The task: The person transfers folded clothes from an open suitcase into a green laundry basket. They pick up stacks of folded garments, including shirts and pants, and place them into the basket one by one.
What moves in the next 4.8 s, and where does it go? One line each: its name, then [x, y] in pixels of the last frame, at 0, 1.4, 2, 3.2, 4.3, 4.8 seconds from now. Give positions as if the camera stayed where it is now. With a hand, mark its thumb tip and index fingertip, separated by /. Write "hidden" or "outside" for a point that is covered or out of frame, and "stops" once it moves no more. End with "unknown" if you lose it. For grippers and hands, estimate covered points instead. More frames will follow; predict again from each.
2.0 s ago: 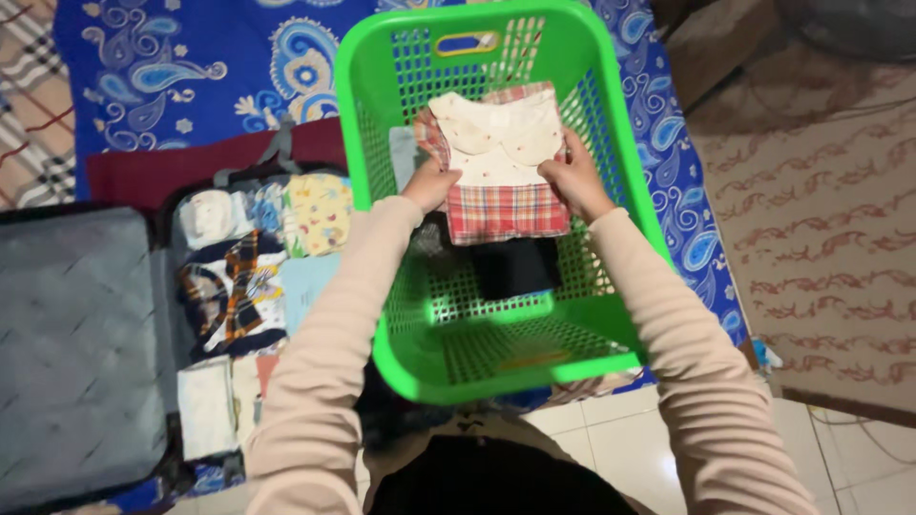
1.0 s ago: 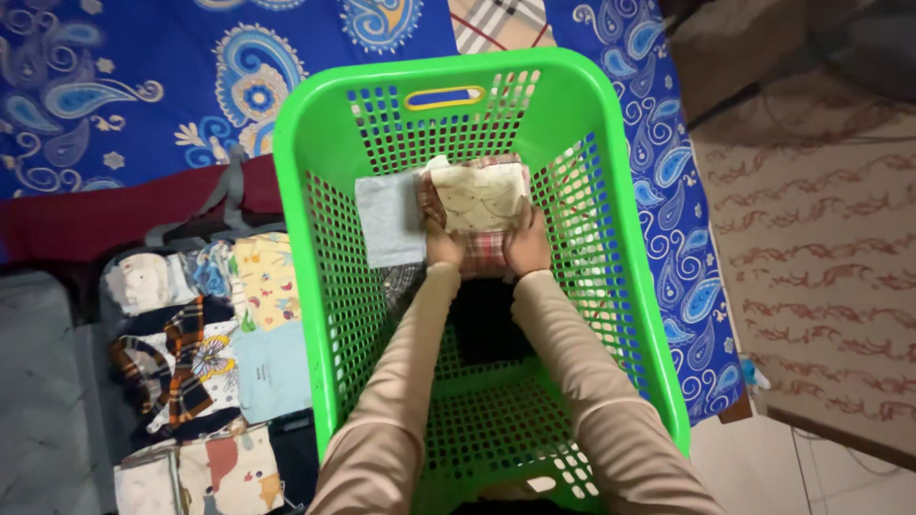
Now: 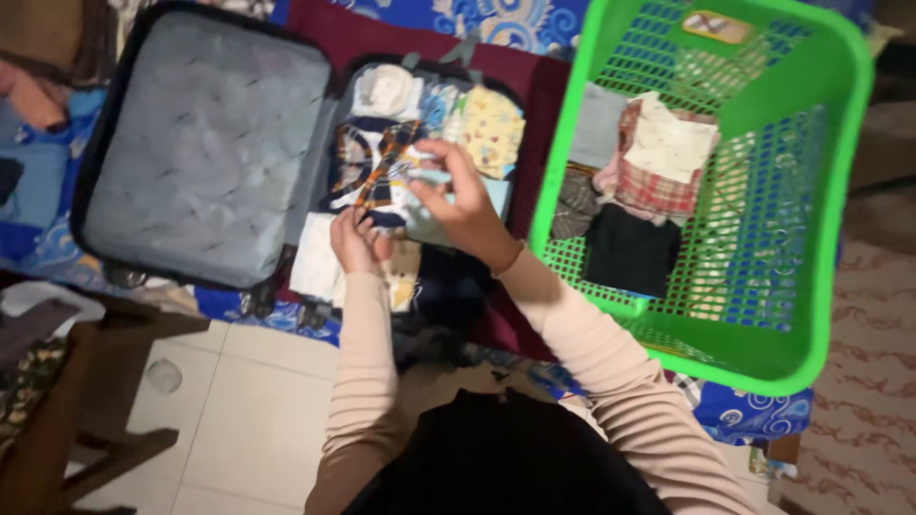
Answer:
white garment with colored patches: [396, 275] [393, 278] [386, 296] [637, 199] [550, 237] [550, 253]
left hand: [351, 214]/[354, 209] [358, 290]/[360, 289] [371, 311]/[388, 316] [609, 156]/[598, 151] [564, 262]/[560, 246] [551, 294]/[574, 246]
right hand: [417, 187]/[422, 146] [398, 259]/[408, 245] [405, 291]/[401, 269] [660, 206]/[659, 188] [559, 254]/[588, 240] [599, 242]/[614, 226]

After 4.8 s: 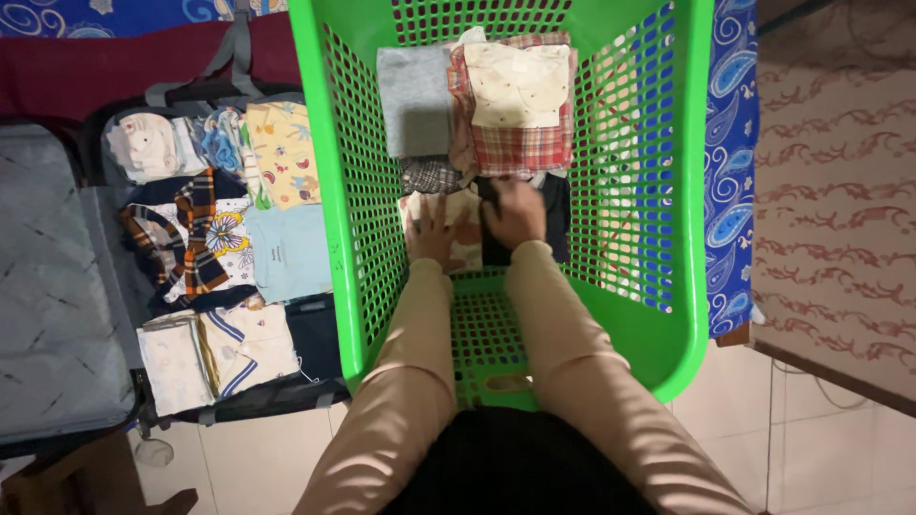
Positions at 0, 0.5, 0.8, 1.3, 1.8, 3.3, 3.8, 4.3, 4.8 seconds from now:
white garment with colored patches: [442, 229] [444, 222] [444, 215] [438, 253] stops
navy folded garment: [315, 338] [315, 338] [315, 338] [315, 338] [315, 338] [354, 307] [279, 434] [428, 253] [428, 75]
left hand: [462, 267]/[466, 209] [462, 265]/[465, 201] [462, 248]/[464, 190] [490, 189]/[517, 119] [253, 302]/[260, 301] [328, 312]/[359, 313] [232, 435]/[265, 386] [376, 198]/[385, 173] [391, 55]/[363, 9]
right hand: [483, 204]/[494, 180] [491, 250]/[493, 198] [491, 247]/[491, 189] [475, 175]/[463, 126] [271, 441]/[246, 414] [371, 342]/[370, 308] [314, 479]/[298, 424] [452, 261]/[462, 212] [454, 67]/[504, 37]

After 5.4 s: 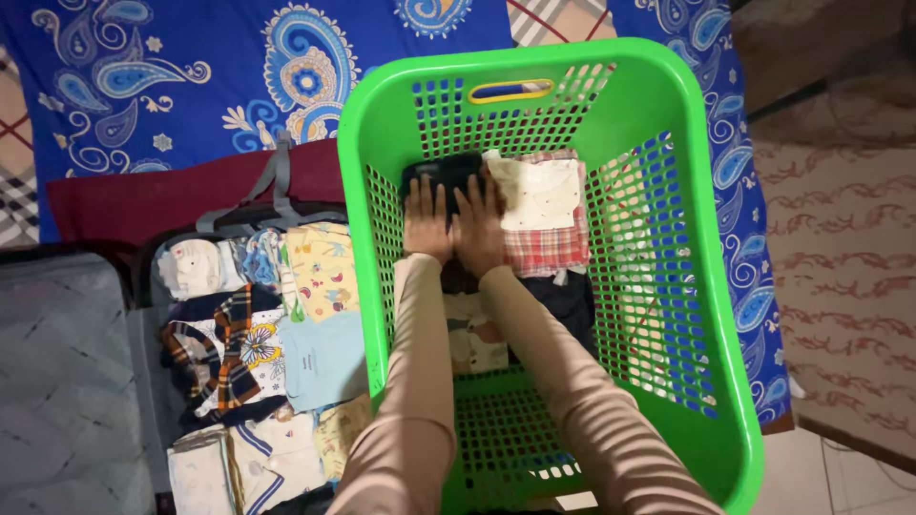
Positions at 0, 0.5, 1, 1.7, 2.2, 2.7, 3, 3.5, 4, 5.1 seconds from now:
navy folded garment: [445, 197] [443, 199] [449, 226] stops
navy and orange plaid outfit: [225, 355] [225, 355] [225, 355] [225, 355] [225, 355] [252, 355] [251, 352] [235, 373] [256, 411] [502, 391]
left hand: [456, 217]/[439, 184] [462, 197]/[431, 173] [465, 477]/[483, 429] [297, 426]/[303, 418] [322, 388]/[330, 378] [305, 368]/[317, 356] [296, 367]/[314, 355] [276, 380]/[302, 361] [253, 418]/[282, 402] [453, 409]/[449, 359]
right hand: [456, 217]/[459, 188] [459, 219]/[462, 194] [438, 287]/[435, 267] outside/[301, 497] [322, 414]/[316, 397] [296, 323]/[305, 294] [300, 321]/[320, 295] [264, 361]/[274, 340] [321, 402]/[310, 370] [545, 384]/[547, 354]

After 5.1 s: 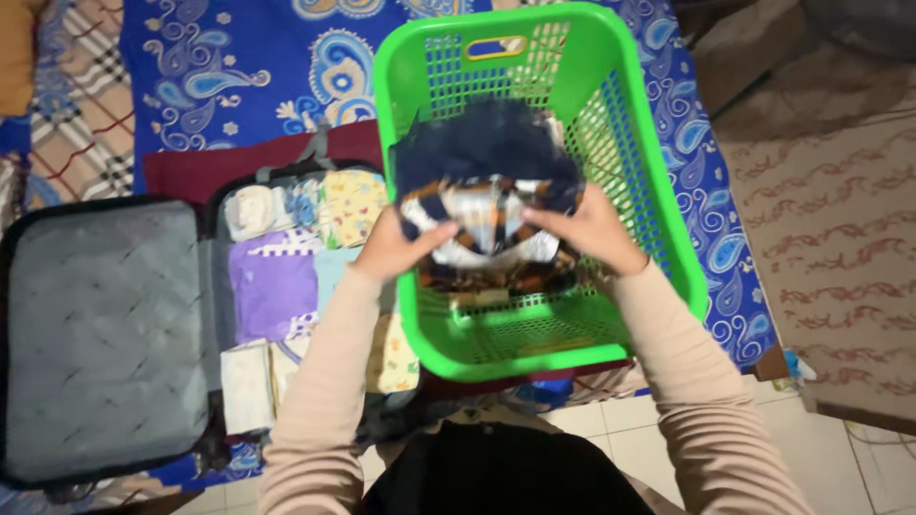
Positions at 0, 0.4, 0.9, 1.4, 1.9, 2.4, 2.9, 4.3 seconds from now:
navy and orange plaid outfit: [487, 200] [530, 160] [526, 154] [522, 163] [519, 166] [537, 173] stops
left hand: [453, 232]/[449, 200] [507, 153]/[493, 165] [507, 155]/[476, 136] [523, 215]/[523, 148] [517, 200]/[506, 166] [459, 195]/[449, 152] [287, 295]/[288, 292] [286, 326]/[272, 331]
right hand: [525, 218]/[524, 195] [559, 141]/[566, 117] [532, 167]/[538, 134] [518, 202]/[523, 153] [517, 209]/[524, 154] [493, 209]/[490, 174] [389, 369]/[371, 330] [305, 292]/[306, 294]

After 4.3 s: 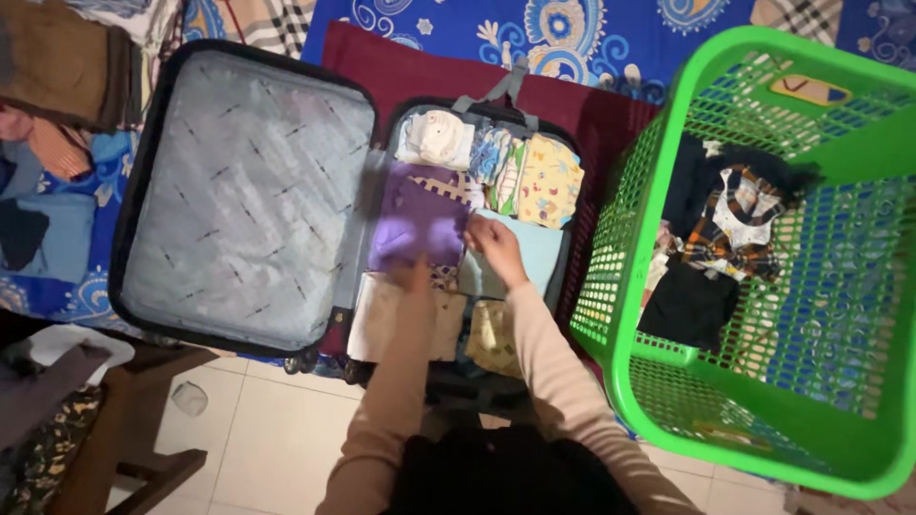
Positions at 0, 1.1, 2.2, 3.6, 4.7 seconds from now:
purple dress with checked trim: [422, 222] [419, 218] [409, 225] [780, 219] [749, 206]
left hand: [424, 243]/[405, 239] [430, 260]/[427, 260] [378, 282]/[406, 250] [742, 179]/[732, 168] [736, 197]/[712, 183]
right hand: [474, 227]/[468, 227] [458, 209]/[468, 193] [441, 252]/[438, 223] [851, 265]/[846, 252] [797, 228]/[861, 196]

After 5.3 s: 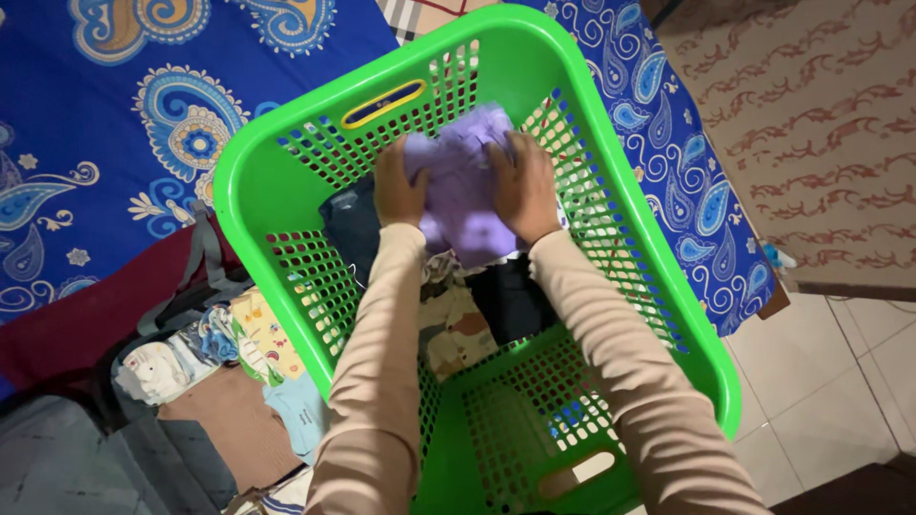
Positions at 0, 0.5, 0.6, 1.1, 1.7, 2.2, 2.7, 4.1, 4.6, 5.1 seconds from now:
yellow printed shorts: [386, 453] [386, 453] [386, 453] [386, 453] [386, 453] [386, 453] [386, 453] [367, 511] outside [405, 260]
left hand: [427, 172]/[403, 140] [485, 238]/[440, 160] [480, 236]/[437, 154] [463, 252]/[448, 184] [308, 455]/[305, 442] [365, 471]/[365, 452] [362, 447]/[348, 441] [344, 509]/[324, 493] outside/[267, 489] [350, 258]/[335, 225]
right hand: [499, 173]/[495, 141] [464, 210]/[481, 153] [463, 207]/[480, 152] [466, 261]/[461, 221] outside/[421, 481] outside/[465, 504] outside outside/[382, 487] outside [445, 256]/[431, 224]

